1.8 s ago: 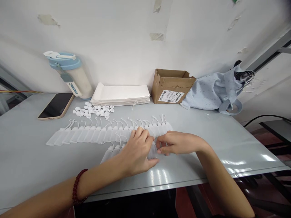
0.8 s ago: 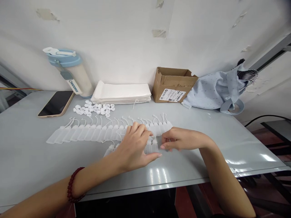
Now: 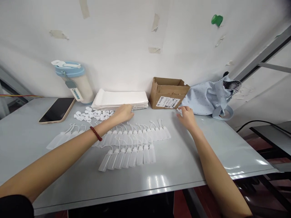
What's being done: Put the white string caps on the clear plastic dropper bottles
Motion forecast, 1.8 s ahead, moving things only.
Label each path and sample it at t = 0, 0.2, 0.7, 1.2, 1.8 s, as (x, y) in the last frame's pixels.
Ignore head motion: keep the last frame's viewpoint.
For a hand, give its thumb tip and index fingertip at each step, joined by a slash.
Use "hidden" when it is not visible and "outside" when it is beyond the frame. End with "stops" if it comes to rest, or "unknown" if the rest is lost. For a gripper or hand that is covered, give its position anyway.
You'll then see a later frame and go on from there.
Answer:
clear plastic dropper bottle: (179, 111) (179, 113) (176, 114) (153, 125) (137, 135)
white string cap: (133, 108) (132, 109) (126, 122) (126, 126) (131, 130)
left hand: (131, 115)/(130, 117) (130, 113)/(130, 116) (126, 122)/(126, 125) (126, 126)/(127, 129) (128, 130)/(130, 133)
right hand: (178, 114)/(177, 109) (177, 115)/(178, 110) (177, 116)/(174, 114) (155, 123)/(154, 118) (142, 135)/(140, 127)

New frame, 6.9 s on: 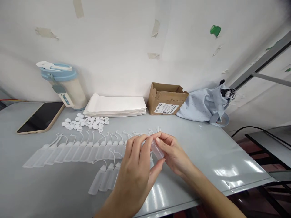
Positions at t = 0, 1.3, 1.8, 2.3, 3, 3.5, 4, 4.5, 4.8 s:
clear plastic dropper bottle: (157, 150) (146, 132) (144, 131) (137, 142) (131, 152) (133, 151) (132, 151) (132, 152) (133, 156)
white string cap: (152, 139) (145, 124) (143, 123) (135, 134) (127, 144) (129, 144) (129, 149) (128, 150) (129, 156)
small white round cap: hidden hidden (101, 128) (106, 126) (123, 140) (126, 142) (126, 147) (125, 149) (127, 156)
left hand: (158, 154)/(157, 138) (96, 126)/(101, 127) (98, 130)/(103, 132) (106, 128)/(109, 127) (123, 143)/(125, 140) (125, 143)/(129, 140) (125, 148)/(127, 142) (126, 151)/(129, 150) (130, 157)/(134, 158)
right hand: (155, 137)/(153, 143) (147, 130)/(144, 128) (145, 129)/(143, 127) (137, 139)/(135, 136) (129, 149)/(126, 147) (131, 150)/(128, 147) (132, 151)/(131, 142) (133, 155)/(127, 147) (131, 155)/(131, 156)

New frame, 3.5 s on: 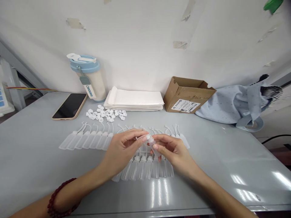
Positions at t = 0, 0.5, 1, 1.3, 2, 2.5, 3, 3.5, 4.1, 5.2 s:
clear plastic dropper bottle: (155, 147) (154, 148) (153, 148) (154, 152) (158, 157) (159, 157) (158, 156) (158, 155) (165, 145) (161, 143)
white string cap: (151, 140) (151, 144) (149, 145) (150, 151) hidden hidden hidden hidden hidden hidden
small white round cap: (148, 137) (148, 143) (147, 144) (149, 151) (154, 158) (155, 156) (156, 155) (154, 154) (162, 144) (157, 143)
left hand: (147, 138)/(151, 136) (148, 143)/(149, 138) (148, 146)/(150, 145) (152, 153)/(156, 154) (155, 161)/(159, 162) (158, 157)/(159, 158) (158, 156)/(153, 161) (157, 156)/(153, 166) (164, 146)/(155, 155) (157, 145)/(157, 147)
right hand: (153, 146)/(149, 142) (153, 147)/(152, 138) (153, 151)/(148, 142) (153, 151)/(152, 152) (156, 150)/(157, 154) (158, 146)/(158, 149) (158, 147)/(158, 148) (158, 148)/(157, 149) (163, 137)/(163, 138) (160, 128)/(160, 133)

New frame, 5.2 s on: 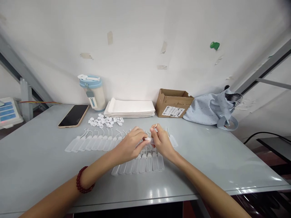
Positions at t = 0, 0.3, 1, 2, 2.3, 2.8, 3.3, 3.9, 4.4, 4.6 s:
clear plastic dropper bottle: (152, 140) (152, 140) (153, 140) (152, 138) (151, 137) (148, 135) (165, 122) stops
small white round cap: (148, 139) (149, 139) (148, 139) (147, 135) (145, 134) (144, 132) hidden hidden hidden hidden
left hand: (148, 141)/(149, 143) (149, 140)/(148, 145) (149, 140)/(147, 144) (147, 135)/(145, 140) (146, 132)/(142, 141) (145, 132)/(144, 137) (120, 123)/(121, 122) (121, 125)/(122, 124) (125, 124)/(125, 123) (126, 124)/(126, 123)
right hand: (151, 128)/(151, 132) (150, 128)/(150, 133) (151, 128)/(150, 132) (149, 129)/(149, 136) (151, 129)/(154, 138) (146, 132)/(147, 139) (163, 121)/(162, 119) (168, 119)/(164, 117) (173, 133)/(174, 136) (174, 137)/(174, 138)

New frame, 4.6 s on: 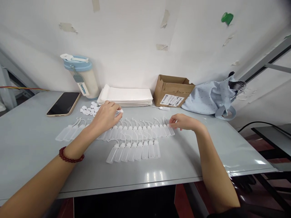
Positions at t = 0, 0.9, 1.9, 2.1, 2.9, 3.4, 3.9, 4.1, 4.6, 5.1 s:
clear dropper bottle with string cap: (171, 129) (169, 108) (146, 125) (145, 125) (145, 128) (146, 129) stops
small white round cap: (121, 111) (131, 115) (141, 123) (141, 124) (143, 126) (143, 129) stops
left hand: (121, 112)/(121, 112) (132, 116)/(129, 117) (142, 124)/(141, 124) (142, 125)/(142, 125) (144, 127)/(143, 130) (145, 129)/(143, 134) (145, 133)/(147, 127) (146, 125)/(143, 129) (145, 132)/(147, 131) (148, 128)/(141, 138)
right hand: (171, 126)/(171, 127) (166, 110)/(166, 108) (142, 128)/(144, 124) (144, 126)/(145, 125) (146, 122)/(147, 125) (146, 125)/(145, 128) (147, 122)/(147, 126) (148, 121)/(148, 125) (146, 122)/(147, 127) (148, 124)/(147, 126)

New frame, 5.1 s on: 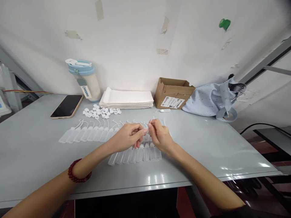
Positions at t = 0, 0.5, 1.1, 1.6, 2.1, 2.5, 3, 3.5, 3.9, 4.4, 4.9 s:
clear dropper bottle with string cap: (149, 131) (149, 133) (149, 134) (149, 134) (150, 133) (149, 133) (149, 132) (146, 123) (160, 110) (166, 114) (167, 116)
small white round cap: (146, 130) (147, 132) (147, 133) (146, 134) (147, 132) (147, 133) (147, 132) (141, 123) hidden hidden hidden
left hand: (150, 130)/(143, 140) (146, 135)/(144, 138) (147, 133)/(140, 145) (145, 136)/(141, 140) (148, 133)/(142, 144) (148, 134)/(142, 144) (147, 134)/(140, 142) (141, 122)/(139, 133) (129, 115)/(130, 117) (112, 111)/(115, 110) (114, 114)/(118, 114)
right hand: (149, 126)/(149, 128) (147, 124)/(149, 130) (148, 127)/(147, 130) (147, 125)/(152, 132) (149, 126)/(148, 131) (148, 125)/(150, 132) (147, 123)/(148, 129) (149, 123)/(147, 126) (163, 110)/(161, 111) (167, 113)/(167, 109) (171, 128)/(172, 129)

